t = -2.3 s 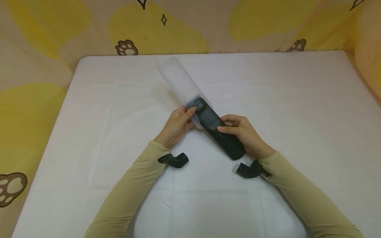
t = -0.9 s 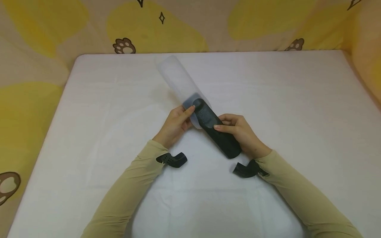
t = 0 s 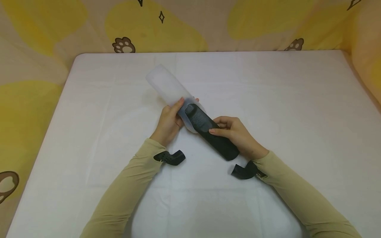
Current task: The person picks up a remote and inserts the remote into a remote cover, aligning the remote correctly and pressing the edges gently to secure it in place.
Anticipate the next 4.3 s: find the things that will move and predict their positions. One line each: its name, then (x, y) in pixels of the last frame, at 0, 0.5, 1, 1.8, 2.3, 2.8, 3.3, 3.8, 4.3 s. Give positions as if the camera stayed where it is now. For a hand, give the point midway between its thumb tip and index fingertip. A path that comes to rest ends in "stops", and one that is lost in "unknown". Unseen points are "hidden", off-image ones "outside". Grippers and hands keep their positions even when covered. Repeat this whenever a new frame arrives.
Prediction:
black remote control: (210, 131) (210, 131) (210, 131) (210, 131) (210, 131) (210, 131) (210, 131) (209, 128) (203, 123)
translucent remote cover: (176, 97) (176, 97) (176, 97) (178, 101) (177, 97) (178, 98) (178, 97) (181, 93) (177, 86)

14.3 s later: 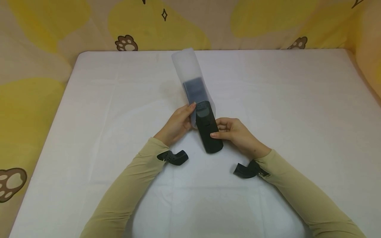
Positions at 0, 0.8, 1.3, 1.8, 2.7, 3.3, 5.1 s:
translucent remote cover: (194, 87) (187, 91) (188, 91) (190, 92) (191, 93) (192, 93) (194, 95)
left hand: (197, 106) (189, 96) (191, 98) (192, 99) (193, 100) (195, 101) (198, 104)

